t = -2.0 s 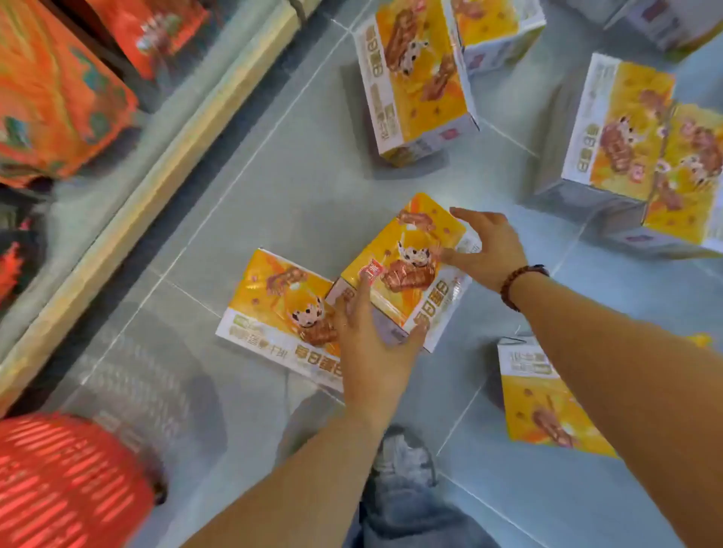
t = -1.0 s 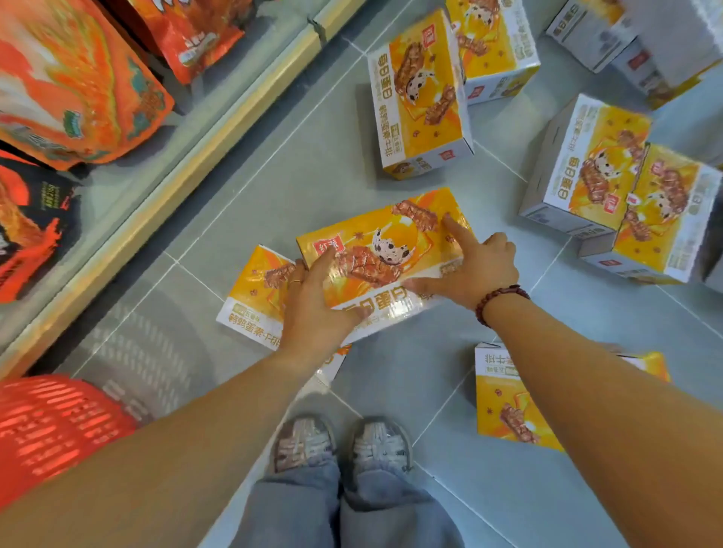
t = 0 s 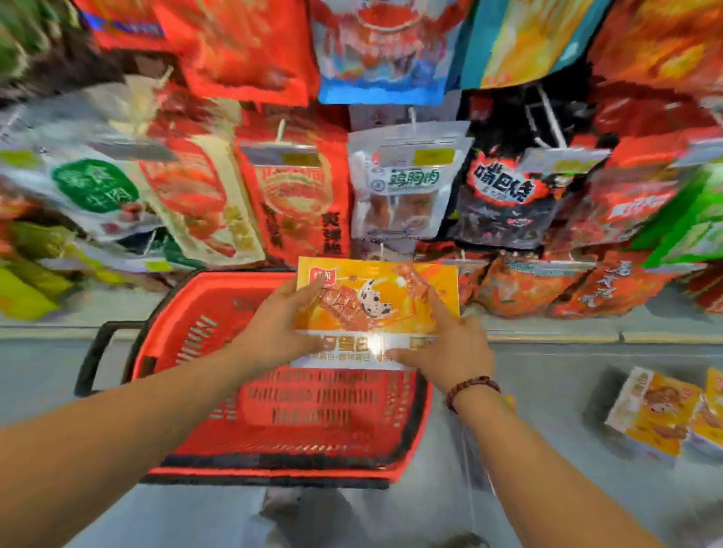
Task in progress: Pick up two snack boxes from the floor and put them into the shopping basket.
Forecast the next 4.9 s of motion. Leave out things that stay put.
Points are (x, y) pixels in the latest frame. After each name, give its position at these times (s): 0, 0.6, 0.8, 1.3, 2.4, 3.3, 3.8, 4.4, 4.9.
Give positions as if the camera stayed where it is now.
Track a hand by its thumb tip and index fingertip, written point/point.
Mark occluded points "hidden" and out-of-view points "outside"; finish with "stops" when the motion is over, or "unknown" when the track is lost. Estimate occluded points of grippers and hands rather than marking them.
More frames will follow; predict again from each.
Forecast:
yellow and white snack box: (376, 313) (259, 341) (272, 352) (287, 362) (289, 370) stops
left hand: (334, 345)/(327, 271) (233, 364)/(230, 319) (248, 373)/(245, 333) (266, 381)/(263, 348) (286, 298)/(289, 254) outside (664, 373)/(647, 336) (528, 427)/(523, 403) (490, 437)/(505, 401)
right hand: (383, 351)/(431, 284) (262, 365)/(298, 321) (276, 373)/(304, 336) (291, 383)/(313, 350) (323, 323)/(366, 287) outside (702, 468)/outside (523, 468)/(547, 461) (497, 457)/(542, 460)

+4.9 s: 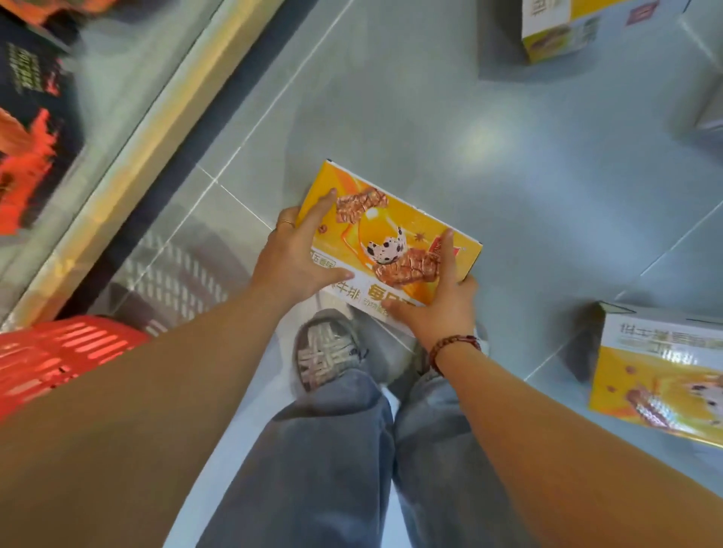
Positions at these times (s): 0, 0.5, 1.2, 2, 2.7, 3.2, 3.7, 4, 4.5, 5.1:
yellow and white snack box: (386, 246) outside hidden hidden outside outside outside stops

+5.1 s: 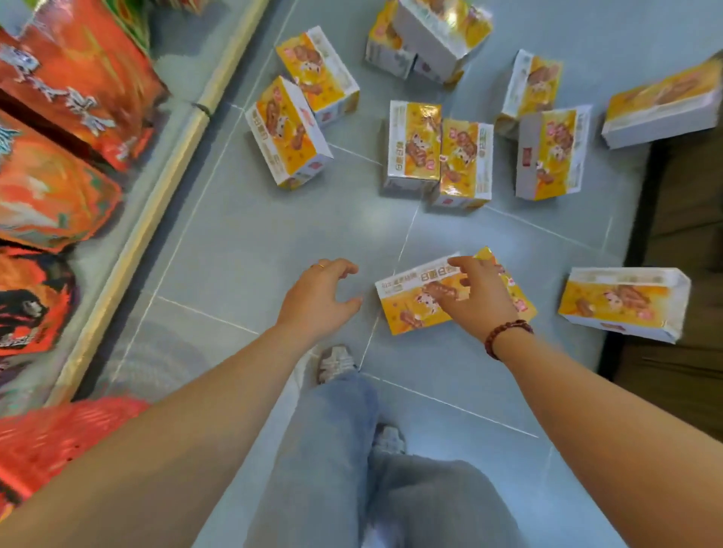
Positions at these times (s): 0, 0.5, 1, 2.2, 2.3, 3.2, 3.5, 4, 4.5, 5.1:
yellow and white snack box: (427, 296) (427, 296) (425, 288) hidden hidden hidden hidden outside outside (66, 480)
left hand: (361, 300)/(356, 270) (394, 304)/(385, 280) (416, 311)/(394, 276) unknown

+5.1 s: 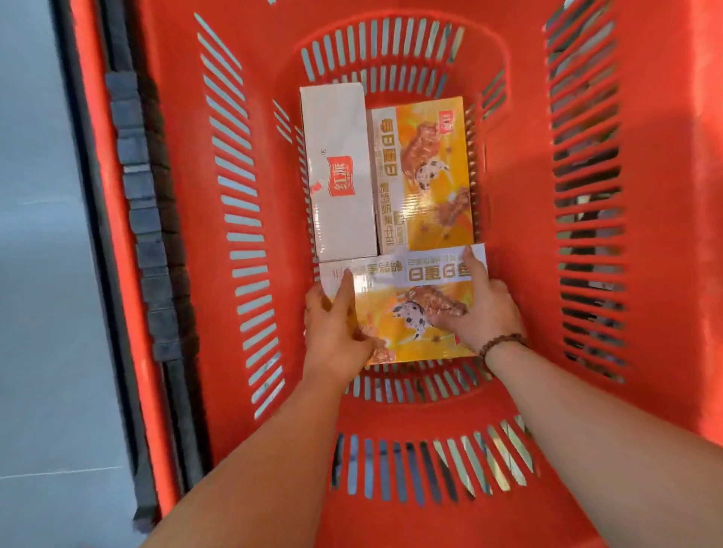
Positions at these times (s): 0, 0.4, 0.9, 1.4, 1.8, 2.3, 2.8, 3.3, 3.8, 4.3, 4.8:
yellow and white snack box: (404, 305) (399, 298) (416, 306) (387, 330) stops
left hand: (383, 337)/(349, 268) (373, 330)/(353, 268) (398, 302)/(397, 250) (684, 508)/outside unknown
right hand: (429, 312)/(468, 246) (421, 308)/(456, 248) (430, 305)/(464, 269) outside unknown

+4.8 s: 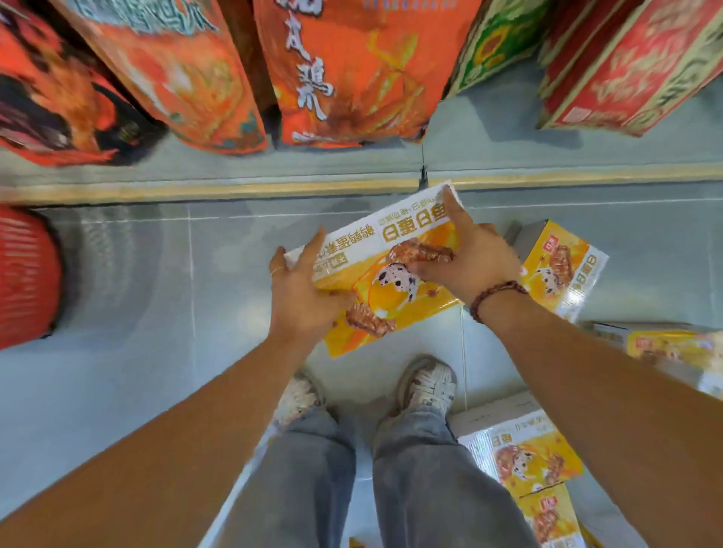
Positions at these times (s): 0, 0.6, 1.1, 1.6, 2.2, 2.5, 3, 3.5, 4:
yellow and white snack box: (382, 269) hidden hidden hidden hidden outside outside outside outside

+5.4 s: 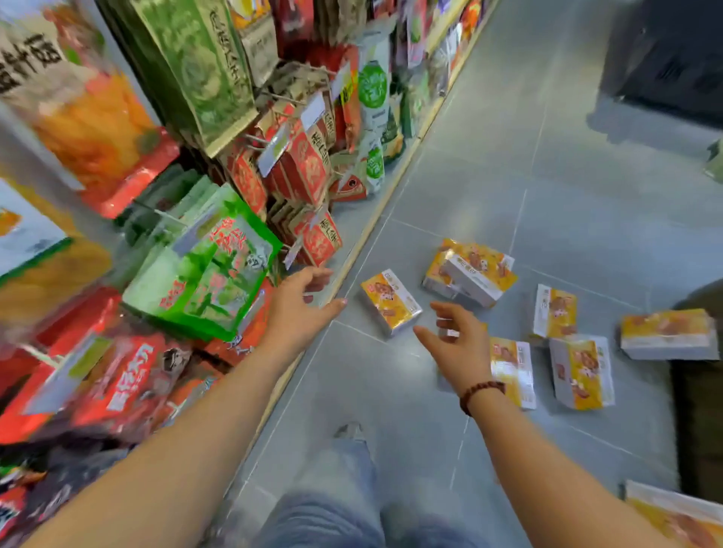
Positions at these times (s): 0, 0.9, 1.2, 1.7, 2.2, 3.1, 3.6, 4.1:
yellow and white snack box: (391, 301) (391, 301) (391, 301) (393, 298) (399, 275) (441, 72) (453, 30) (269, 185)
left hand: (345, 302)/(335, 272) (399, 204)/(394, 192) (388, 252)/(386, 242) (380, 296)/(385, 275) (388, 275)/(391, 250) (426, 85)/(411, 26) (445, 52)/outside (286, 232)/(149, 191)
right hand: (416, 327)/(429, 306) (437, 229)/(442, 221) (411, 270)/(419, 264) (390, 307)/(413, 300) (398, 285)/(423, 275) (452, 97)/(484, 49) (478, 56)/outside (326, 195)/(274, 90)

